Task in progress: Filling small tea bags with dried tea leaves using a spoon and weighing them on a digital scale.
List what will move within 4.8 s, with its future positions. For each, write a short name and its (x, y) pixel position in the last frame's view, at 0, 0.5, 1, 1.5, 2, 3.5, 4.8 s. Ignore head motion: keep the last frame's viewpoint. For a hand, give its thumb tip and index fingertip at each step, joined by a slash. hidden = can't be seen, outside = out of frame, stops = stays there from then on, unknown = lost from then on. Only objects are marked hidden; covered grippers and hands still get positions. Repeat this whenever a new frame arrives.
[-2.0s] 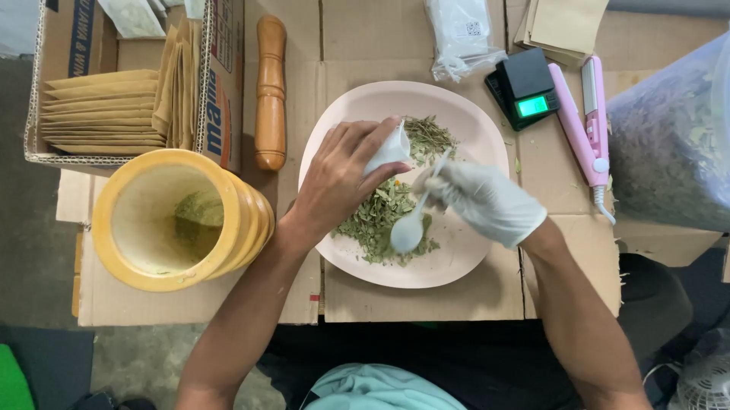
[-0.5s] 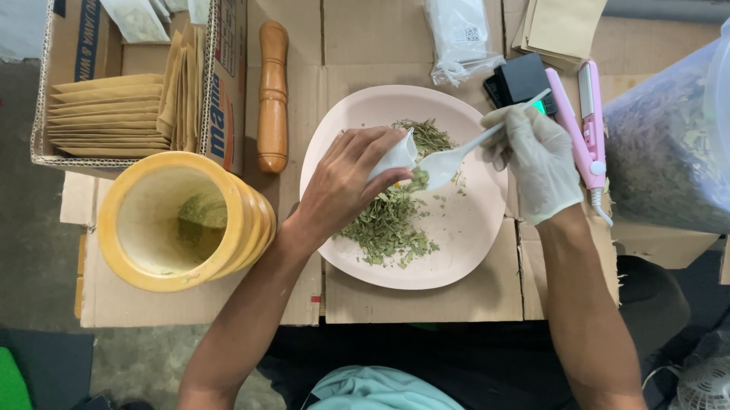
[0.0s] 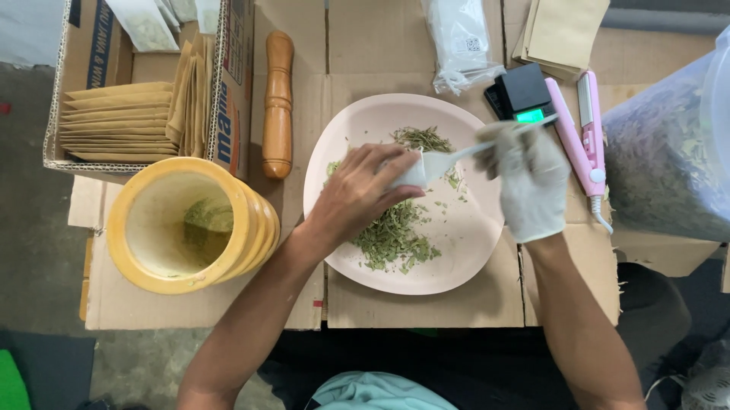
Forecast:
white plastic spoon: (479, 147) (490, 149) (507, 147) (442, 178) (439, 170) (478, 148) (427, 175)
small white tea bag: (407, 172) (408, 170) (398, 163) (385, 152) (390, 155) (410, 172) (380, 146)
left hand: (420, 195)/(424, 156) (421, 193)/(425, 154) (413, 186)/(409, 141) (401, 162)/(392, 132) (405, 167)/(398, 138) (423, 192)/(424, 158) (397, 159)/(385, 123)
right hand: (505, 129)/(481, 134) (520, 133)/(491, 135) (559, 125)/(526, 136) (454, 158)/(441, 164) (452, 147)/(440, 158) (506, 128)/(482, 136) (434, 175)/(434, 187)

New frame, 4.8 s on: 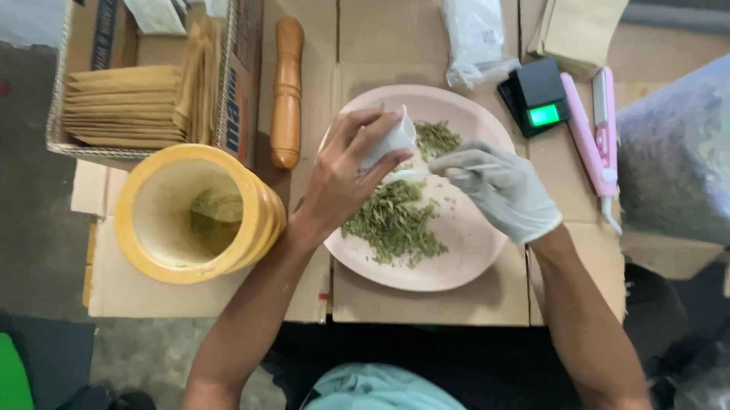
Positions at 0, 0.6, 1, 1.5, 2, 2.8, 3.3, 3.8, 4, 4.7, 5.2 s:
white plastic spoon: (440, 171) (440, 178) (472, 141) (461, 144) (453, 160) (505, 138) (500, 153) (521, 140) (512, 146) (525, 143) (474, 147)
small white tea bag: (394, 139) (394, 139) (396, 140) (396, 144) (399, 143) (420, 165) (420, 164) (421, 165) (421, 163) (415, 162) (404, 147)
left hand: (409, 153)/(400, 116) (408, 153)/(400, 117) (411, 155)/(404, 120) (412, 158)/(406, 122) (414, 158)/(409, 123) (433, 187)/(436, 147) (432, 187)/(435, 146) (432, 186)/(430, 144) (433, 184)/(428, 142) (426, 181)/(424, 138) (417, 165)/(415, 127)
right hand: (447, 171)/(447, 182) (452, 172)/(443, 169) (491, 133)/(480, 135) (478, 128)/(468, 130) (465, 140)/(458, 154) (528, 116)/(508, 124) (503, 143)/(494, 140) (555, 124)/(530, 141) (530, 140)/(513, 134) (567, 127)/(532, 135) (491, 124)/(474, 133)

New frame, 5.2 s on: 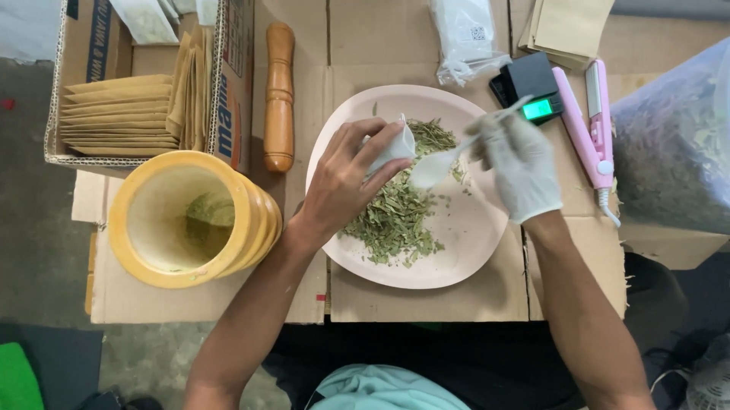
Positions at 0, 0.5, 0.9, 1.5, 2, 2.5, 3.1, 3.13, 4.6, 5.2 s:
white plastic spoon: (465, 143) (441, 157) (439, 164) (504, 121) (467, 160) (513, 134) (467, 200) stops
small white tea bag: (395, 146) (393, 143) (394, 144) (398, 149) (412, 162) (384, 144) (376, 161) (377, 162) (415, 166) (428, 169)
left hand: (409, 163)/(404, 126) (406, 158)/(401, 125) (409, 161)/(403, 126) (409, 171)/(404, 126) (424, 185)/(424, 144) (411, 158)/(383, 114) (391, 150)/(373, 129) (396, 153)/(374, 132) (411, 163)/(406, 154) (413, 168)/(410, 159)
right hand: (481, 120)/(464, 130) (444, 145)/(432, 149) (450, 146)/(440, 160) (539, 105)/(514, 110) (464, 157)/(455, 153) (541, 117)/(517, 128) (531, 186)/(569, 166) (510, 183)/(543, 160) (410, 162)/(413, 158) (411, 184)/(419, 164)

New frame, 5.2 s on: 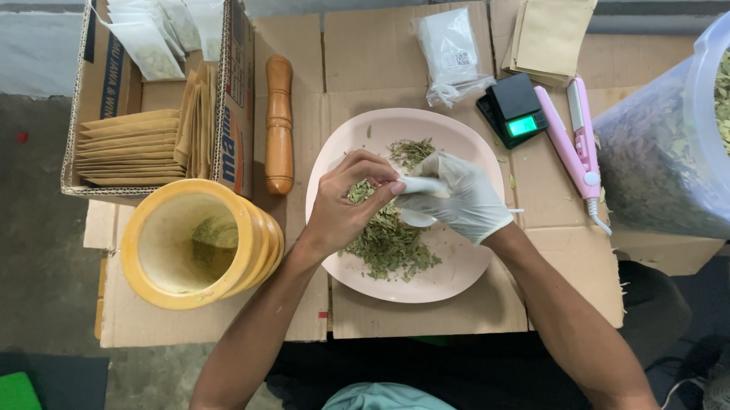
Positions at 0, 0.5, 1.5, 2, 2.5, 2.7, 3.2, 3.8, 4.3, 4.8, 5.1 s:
small white tea bag: (420, 187) (417, 187) (407, 183) (403, 184) (402, 182) (401, 183) (398, 174) stops
small black digital scale: (512, 110) (512, 110) (512, 106) (496, 114) (502, 125) (502, 125) (499, 126) (498, 129) (497, 128) (493, 120) (494, 119)
left hand: (404, 187)/(401, 179) (404, 186)/(400, 179) (404, 190)/(392, 182) (402, 187)/(388, 179) (399, 187)/(384, 182) (399, 188)/(384, 182) (396, 179)/(382, 173) stops
right hand: (405, 201)/(411, 182) (391, 205)/(394, 189) (494, 108)/(534, 55) (478, 128)/(498, 90) (520, 83)/(520, 64) (519, 65)/(520, 62) (487, 110)/(509, 87) (486, 125)/(500, 94) (510, 108)/(512, 85) (470, 121)/(496, 83) (473, 117)/(499, 82)

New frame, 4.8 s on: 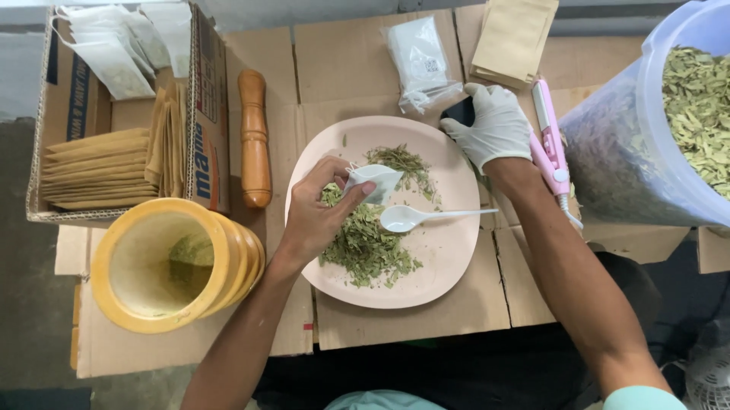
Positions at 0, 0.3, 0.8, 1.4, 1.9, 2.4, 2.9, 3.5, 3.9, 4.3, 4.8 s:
small white tea bag: (374, 182) (374, 183) (373, 182) (381, 184) (392, 191) (389, 194) (392, 194) (399, 185) (401, 184) (406, 188) (397, 194)
left hand: (373, 184)/(361, 182) (372, 185)/(358, 181) (375, 184)/(359, 182) (376, 182)/(367, 184) (382, 189)/(381, 178) (381, 190)/(376, 182) (373, 185)/(378, 172) (364, 176)/(373, 162) (382, 190)/(385, 179) (386, 198)/(384, 176) (385, 202)/(382, 188)
right hand: (444, 125)/(466, 87) (446, 121)/(469, 87) (446, 133)/(473, 86) (390, 191)/(392, 176) (381, 190)/(379, 182) (384, 200)/(382, 188) (391, 195)/(384, 173) (388, 197)/(389, 192) (383, 201)/(381, 182) (381, 207)/(383, 187) (373, 221)/(372, 200)

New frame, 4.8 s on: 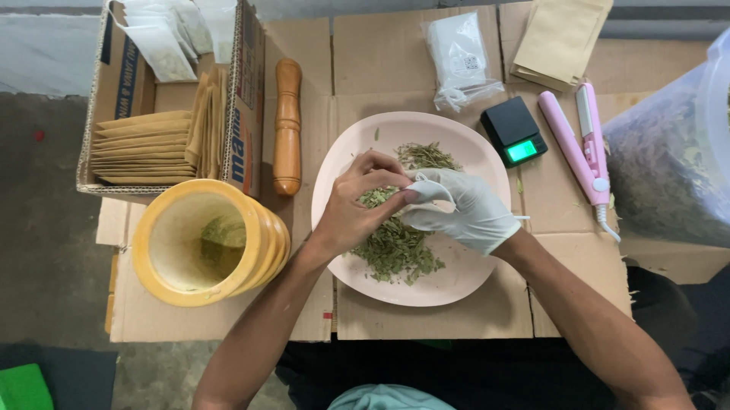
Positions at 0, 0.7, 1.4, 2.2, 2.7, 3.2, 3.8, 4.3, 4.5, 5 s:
small white tea bag: (427, 191) (418, 198) (423, 198) (415, 179) (415, 179) (411, 184) (410, 175) (418, 182) (426, 185) (527, 111)
left hand: (415, 199)/(413, 185) (407, 184)/(408, 176) (395, 171)/(407, 168) (420, 208)/(420, 191) (417, 199)/(421, 190) (410, 193)/(408, 190) (414, 198)/(409, 162) (415, 195)/(415, 152) (420, 200)/(421, 166) (452, 179)/(462, 162)
right hand: (400, 217)/(400, 196) (416, 191)/(414, 185) (421, 179)/(423, 178) (426, 180)/(432, 158) (422, 182)/(426, 162) (423, 180)/(422, 165) (421, 173)/(427, 156) (429, 176)/(434, 157) (437, 160)/(438, 149) (550, 76)/(553, 84)

